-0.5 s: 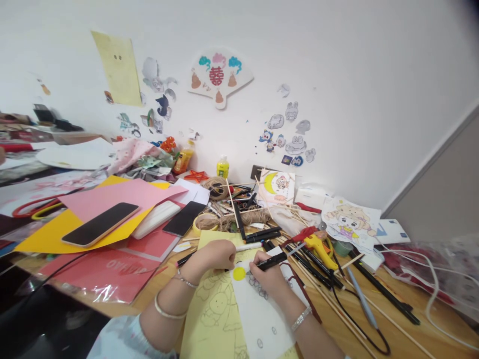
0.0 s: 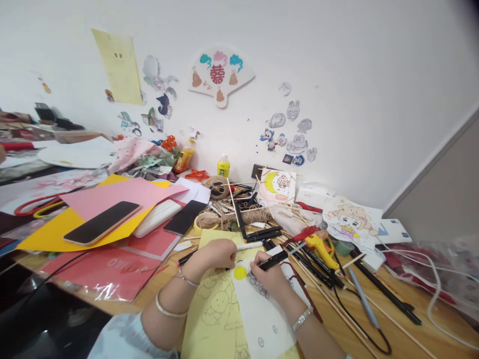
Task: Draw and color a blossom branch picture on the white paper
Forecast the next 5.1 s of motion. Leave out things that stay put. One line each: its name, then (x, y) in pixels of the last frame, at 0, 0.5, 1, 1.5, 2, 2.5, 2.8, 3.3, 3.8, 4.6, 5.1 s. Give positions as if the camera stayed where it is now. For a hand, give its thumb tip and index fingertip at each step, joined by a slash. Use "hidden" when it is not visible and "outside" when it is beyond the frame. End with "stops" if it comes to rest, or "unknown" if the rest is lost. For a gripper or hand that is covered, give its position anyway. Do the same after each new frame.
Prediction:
black marker with yellow tip: (271, 261) (267, 267) (266, 266) (268, 265) (270, 264) (273, 262) (268, 267) (262, 272) (269, 267) stops
right hand: (253, 263)/(258, 269) (246, 270)/(248, 273) (246, 273)/(247, 277) (249, 270)/(250, 276) (252, 268)/(256, 274) (254, 265)/(258, 270) (248, 266)/(250, 269) (245, 272)/(244, 271) (250, 265)/(249, 268) (253, 263)/(255, 269) (251, 267)/(253, 271)

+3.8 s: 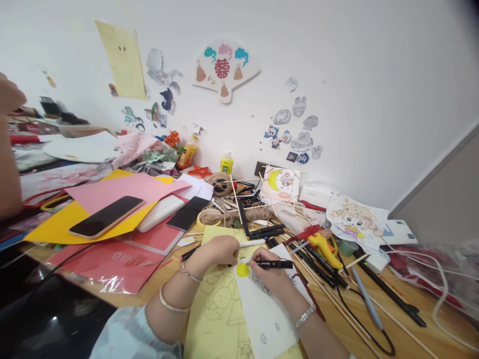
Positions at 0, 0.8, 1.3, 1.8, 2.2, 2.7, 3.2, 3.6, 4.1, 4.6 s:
white paper with blossom branch drawing: (269, 307) (269, 307) (269, 307) (269, 307) (269, 307) (269, 307) (269, 307) (269, 307) (269, 307) (266, 278)
black marker with yellow tip: (272, 264) (273, 262) (273, 264) (268, 269) (266, 269) (265, 271) (265, 269) (267, 265) (272, 263) (308, 255)
left hand: (231, 262)/(230, 265) (231, 261)/(231, 265) (231, 262)/(231, 266) (232, 263)/(230, 266) (231, 262)/(231, 266) (232, 261)/(233, 265) (233, 262)/(233, 267) (232, 262)/(233, 267) (231, 261)/(231, 266) (236, 233)/(236, 238)
right hand: (252, 262)/(252, 264) (256, 261)/(258, 266) (254, 264)/(255, 268) (248, 267)/(246, 265) (246, 271)/(244, 267) (244, 273)/(243, 268) (244, 273)/(243, 270) (246, 273)/(244, 272) (251, 267)/(251, 270) (293, 233)/(291, 229)

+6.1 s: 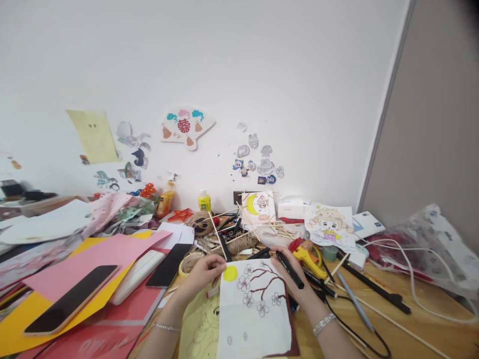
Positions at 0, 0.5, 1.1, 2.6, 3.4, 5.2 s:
white paper with blossom branch drawing: (254, 306) (255, 298) (254, 301) (242, 342) stops
black marker with yellow tip: (289, 269) (289, 271) hidden (255, 278) (207, 247) (217, 244)
left hand: (229, 265)/(226, 268) (231, 266)/(229, 270) (229, 269)/(225, 271) (247, 294)/(249, 287) (209, 243)/(214, 248) (220, 250)/(216, 260)

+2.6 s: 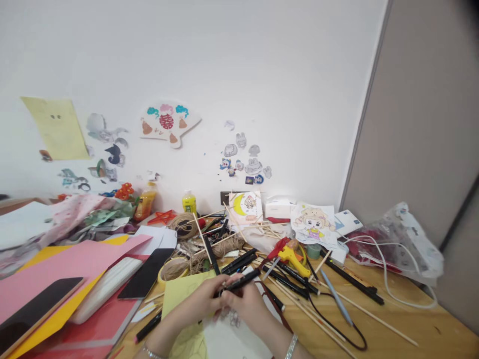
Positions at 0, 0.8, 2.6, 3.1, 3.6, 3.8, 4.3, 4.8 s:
black marker with yellow tip: (239, 282) (189, 252) (200, 248) (197, 246) (195, 248) (214, 251) (229, 273) (231, 280)
light blue pen: (336, 296) (336, 296) (336, 296) (336, 296) (331, 285) (298, 253) (257, 352) (248, 348)
left hand: (231, 300)/(233, 292) (191, 248)/(197, 253) (203, 255)/(199, 266) (199, 252)/(197, 263) (197, 253)/(197, 265) (211, 262)/(206, 271) (215, 296)/(215, 284) (229, 294)/(226, 297)
right hand: (223, 291)/(227, 289) (217, 338)/(213, 335) (328, 278)/(330, 272) (328, 275)/(329, 275) (329, 263)/(324, 257) (312, 248)/(312, 239) (238, 331)/(235, 334) (231, 347)/(244, 355)

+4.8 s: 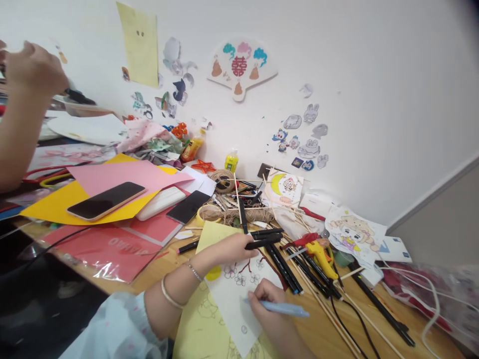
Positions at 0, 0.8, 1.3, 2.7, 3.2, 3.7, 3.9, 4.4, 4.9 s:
black marker with yellow tip: (260, 243) (262, 258) stops
light blue pen: (278, 307) (274, 308) (277, 304) (283, 306) (279, 311) (276, 317) (276, 317) (275, 316) (277, 310)
left hand: (256, 253)/(251, 254) (255, 274)/(248, 274) stops
right hand: (249, 294)/(260, 306) (249, 292)/(258, 307) (255, 288)/(262, 302) (263, 286)/(270, 300) unknown

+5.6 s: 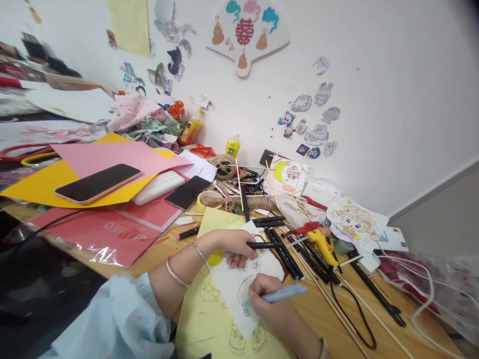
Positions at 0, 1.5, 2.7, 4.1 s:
light blue pen: (278, 295) (285, 301) (290, 292) (293, 283)
right hand: (250, 293)/(258, 302) (257, 295)/(264, 305) (265, 284)/(275, 294) (268, 270)/(276, 280)

